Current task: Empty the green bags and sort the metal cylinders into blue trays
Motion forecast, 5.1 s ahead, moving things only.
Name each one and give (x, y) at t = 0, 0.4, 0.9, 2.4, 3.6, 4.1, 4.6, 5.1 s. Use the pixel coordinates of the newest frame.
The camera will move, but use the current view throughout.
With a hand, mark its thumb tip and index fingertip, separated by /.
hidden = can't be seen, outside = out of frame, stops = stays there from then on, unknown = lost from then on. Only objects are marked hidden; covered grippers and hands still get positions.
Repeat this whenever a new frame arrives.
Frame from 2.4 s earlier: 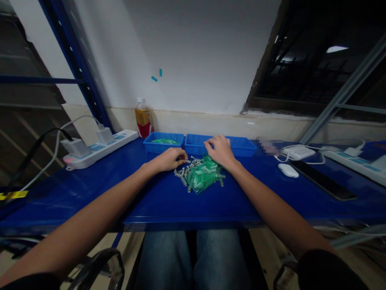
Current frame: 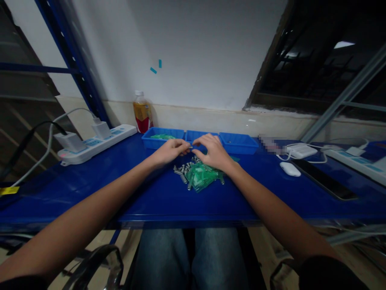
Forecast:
left hand: (191, 145)/(190, 151) (190, 141)/(190, 151) (191, 145)/(192, 145) (187, 158)/(187, 158) unknown
right hand: (194, 151)/(193, 147) (193, 148)/(193, 149) (194, 144)/(194, 149) (223, 135)/(221, 137) (197, 140)/(198, 144) (198, 139)/(199, 144) (199, 140)/(199, 148) (204, 136)/(203, 145)

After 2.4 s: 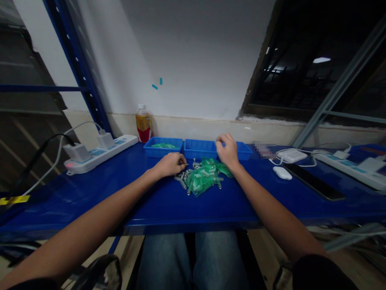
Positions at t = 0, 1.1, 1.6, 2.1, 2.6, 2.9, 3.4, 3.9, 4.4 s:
right hand: (218, 143)/(217, 145) (195, 148)/(196, 152) (196, 147)/(197, 151) (196, 148)/(197, 155) (201, 144)/(201, 152) (201, 146)/(199, 153) (197, 149)/(197, 153) (221, 141)/(222, 142) (229, 140)/(227, 141)

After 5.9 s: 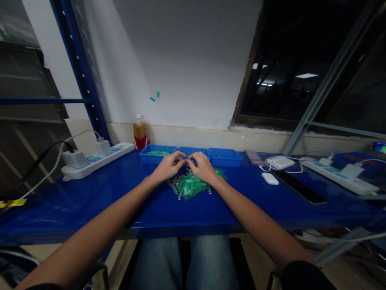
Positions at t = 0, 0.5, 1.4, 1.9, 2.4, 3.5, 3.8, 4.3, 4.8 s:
small silver metal cylinder: hidden hidden hidden (187, 160) (187, 161) (179, 152) (183, 150) (194, 148) hidden
left hand: (186, 162)/(187, 159) (186, 158)/(185, 163) (183, 171)/(182, 171) (184, 159)/(184, 164) (186, 162)/(187, 161) (179, 154)/(179, 156) (184, 151)/(182, 151) (191, 154)/(193, 152) (186, 168)/(186, 170)
right hand: (188, 161)/(188, 162) (188, 162)/(186, 159) (225, 152)/(222, 151) (191, 162)/(188, 157) (190, 163)/(190, 164) (194, 156)/(193, 157) (202, 162)/(201, 158) stops

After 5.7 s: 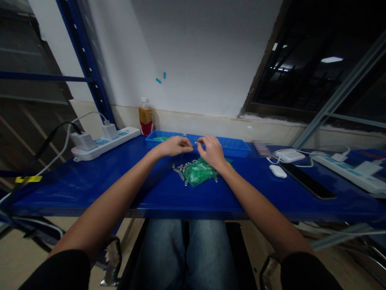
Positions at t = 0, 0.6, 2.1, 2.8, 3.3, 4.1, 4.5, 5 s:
left hand: (191, 151)/(190, 151) (182, 156)/(182, 154) (185, 159)/(191, 160) (190, 158)/(194, 158) (192, 162)/(194, 162) (183, 158)/(182, 160) (186, 154)/(186, 153) (186, 155)/(187, 156)
right hand: (200, 143)/(199, 143) (200, 144)/(199, 142) outside/(188, 289) (206, 174)/(196, 168) (218, 127)/(217, 130) (201, 141)/(200, 142) (206, 137)/(201, 137) (205, 145)/(201, 148)

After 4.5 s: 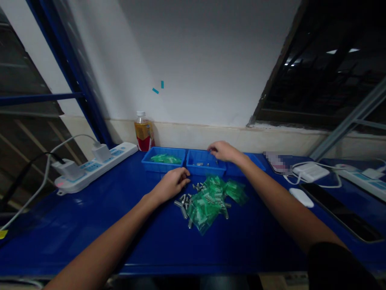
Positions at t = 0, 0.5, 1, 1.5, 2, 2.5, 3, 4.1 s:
right hand: (212, 155)/(207, 154) (212, 164)/(206, 167) (214, 167)/(209, 169) (221, 155)/(218, 157) (220, 159)/(221, 161) (216, 162)/(217, 163) (220, 166)/(218, 166) (219, 173)/(217, 174)

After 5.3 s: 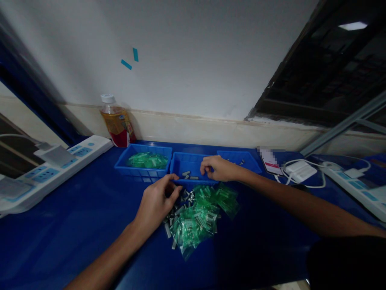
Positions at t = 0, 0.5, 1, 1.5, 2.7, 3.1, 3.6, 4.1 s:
small silver metal cylinder: hidden (178, 186) (168, 155) (170, 144) hidden hidden hidden hidden
small silver metal cylinder: hidden hidden hidden hidden (176, 195) (187, 197) hidden hidden
left hand: (180, 187)/(179, 179) (180, 186)/(180, 179) (170, 155)/(166, 156) (175, 140)/(170, 139) (175, 197)/(173, 198) (187, 199)/(184, 205) (194, 171)/(190, 170) (225, 159)/(220, 155)
right hand: (211, 173)/(203, 175) (232, 162)/(228, 161) unknown

